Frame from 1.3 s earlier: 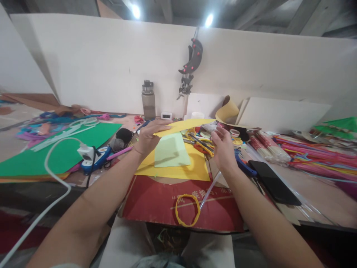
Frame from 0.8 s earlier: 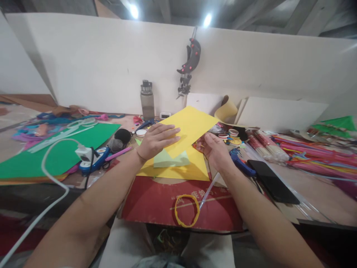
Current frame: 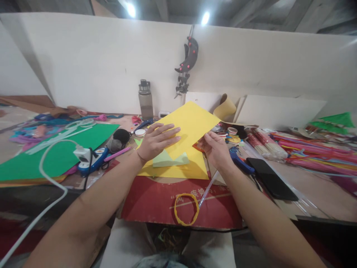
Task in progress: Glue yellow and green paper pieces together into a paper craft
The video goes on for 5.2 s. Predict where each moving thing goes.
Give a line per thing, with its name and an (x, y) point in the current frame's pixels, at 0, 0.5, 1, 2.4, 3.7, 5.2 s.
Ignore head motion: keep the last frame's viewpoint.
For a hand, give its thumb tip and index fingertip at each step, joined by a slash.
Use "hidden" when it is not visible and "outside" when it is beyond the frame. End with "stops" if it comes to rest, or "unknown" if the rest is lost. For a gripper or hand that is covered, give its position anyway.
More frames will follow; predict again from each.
small yellow paper sheet: (186, 128) (189, 138) (185, 133) (188, 136) (178, 129) (188, 124)
left hand: (170, 140)/(181, 140) (159, 125)/(164, 122) (168, 131)/(170, 132) (171, 141)/(173, 141) (168, 134)/(169, 134) (163, 151)/(159, 142)
right hand: (203, 134)/(203, 138) (205, 134)/(205, 135) (205, 132)/(199, 136) (201, 137)/(201, 133) (201, 135)/(187, 145) (196, 142)/(196, 144)

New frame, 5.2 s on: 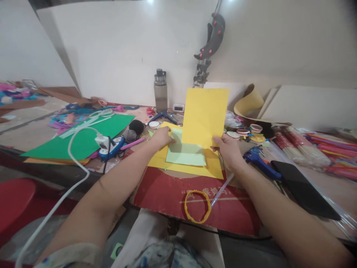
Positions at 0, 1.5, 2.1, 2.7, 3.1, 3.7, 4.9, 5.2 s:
small yellow paper sheet: (205, 117) (194, 133) (194, 128) (203, 122) (193, 128) (191, 132) (192, 133) (196, 131)
light green paper sheet: (185, 150) (166, 124) (179, 126) (175, 132) (172, 159) stops
left hand: (175, 144)/(171, 134) (164, 110)/(169, 114) (178, 121)/(176, 117) (171, 115)/(172, 118) (166, 111)/(171, 116) (176, 119)/(176, 119) (177, 122)/(177, 119) (179, 128)/(180, 123)
right hand: (212, 137)/(211, 139) (215, 134)/(217, 132) (206, 140)/(207, 136) (222, 130)/(219, 131) (210, 137)/(206, 138) (210, 136)/(209, 137) (208, 139)/(208, 135) (215, 134)/(221, 130)

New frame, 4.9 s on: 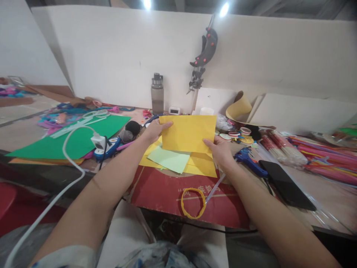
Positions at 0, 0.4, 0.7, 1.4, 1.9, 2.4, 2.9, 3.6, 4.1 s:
small yellow paper sheet: (188, 134) (191, 132) (194, 125) (213, 127) (216, 127) (204, 138) (192, 131) (177, 122) (173, 125)
light green paper sheet: (168, 159) (168, 159) (168, 159) (172, 151) (167, 137) (157, 149) stops
left hand: (174, 124)/(174, 121) (176, 130)/(177, 125) (177, 126)/(177, 122) (171, 146)/(165, 134) (167, 125)/(167, 126) (169, 121)/(167, 122) (181, 129)/(180, 131) (172, 121)/(171, 121) (167, 124)/(168, 124)
right hand: (203, 140)/(203, 137) (209, 135)/(214, 131) (203, 139)/(208, 137) (221, 132)/(224, 133) (225, 132)/(226, 132) (217, 133)/(214, 133) (214, 133)/(204, 134) (216, 132)/(211, 135) (221, 128)/(217, 134)

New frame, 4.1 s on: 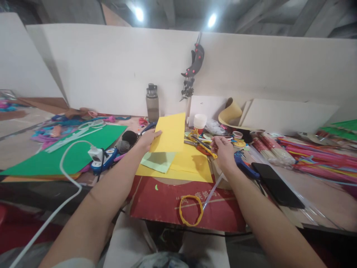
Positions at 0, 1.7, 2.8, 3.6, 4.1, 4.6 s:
small yellow paper sheet: (169, 133) hidden (176, 150) (167, 170) (172, 165) (169, 167)
red-handled scissors: hidden (194, 148) hidden (190, 141) stops
right hand: (214, 135)/(211, 140) (203, 161)/(199, 156) (215, 150)/(217, 146) (195, 137)/(193, 138) (191, 129)/(195, 131) unknown

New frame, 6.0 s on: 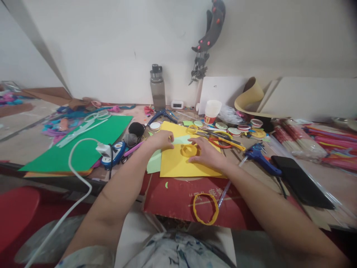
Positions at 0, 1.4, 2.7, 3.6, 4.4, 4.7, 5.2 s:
small yellow paper sheet: (189, 163) (193, 158) (201, 160) stops
small yellow ring: (189, 150) (192, 142) (195, 142) (190, 140) (191, 143) stops
left hand: (172, 147)/(171, 142) (181, 134)/(178, 135) (193, 139)/(189, 140) (189, 141)/(193, 142) (190, 145)/(190, 145) (189, 145)/(190, 146) (189, 148)/(191, 150)
right hand: (189, 160)/(188, 141) (192, 144)/(196, 131) (190, 149)/(193, 136) (194, 145)/(192, 147) (194, 146)/(194, 148) (194, 146)/(192, 148) (195, 148)/(192, 151)

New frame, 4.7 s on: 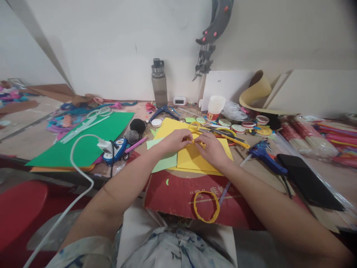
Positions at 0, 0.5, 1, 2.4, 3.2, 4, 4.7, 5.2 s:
small yellow ring: (195, 141) (194, 143) (192, 140) (192, 142) (183, 140) stops
left hand: (191, 142)/(192, 143) (190, 145)/(193, 147) (186, 132)/(187, 130) (193, 135)/(185, 138) (183, 137)/(176, 137) (181, 144)/(179, 134) (184, 146)/(180, 143) (184, 145)/(179, 143)
right hand: (195, 143)/(194, 145) (197, 145)/(194, 148) (196, 142)/(194, 144) (187, 151)/(190, 132) (190, 148)/(193, 134) (190, 149)/(192, 139) stops

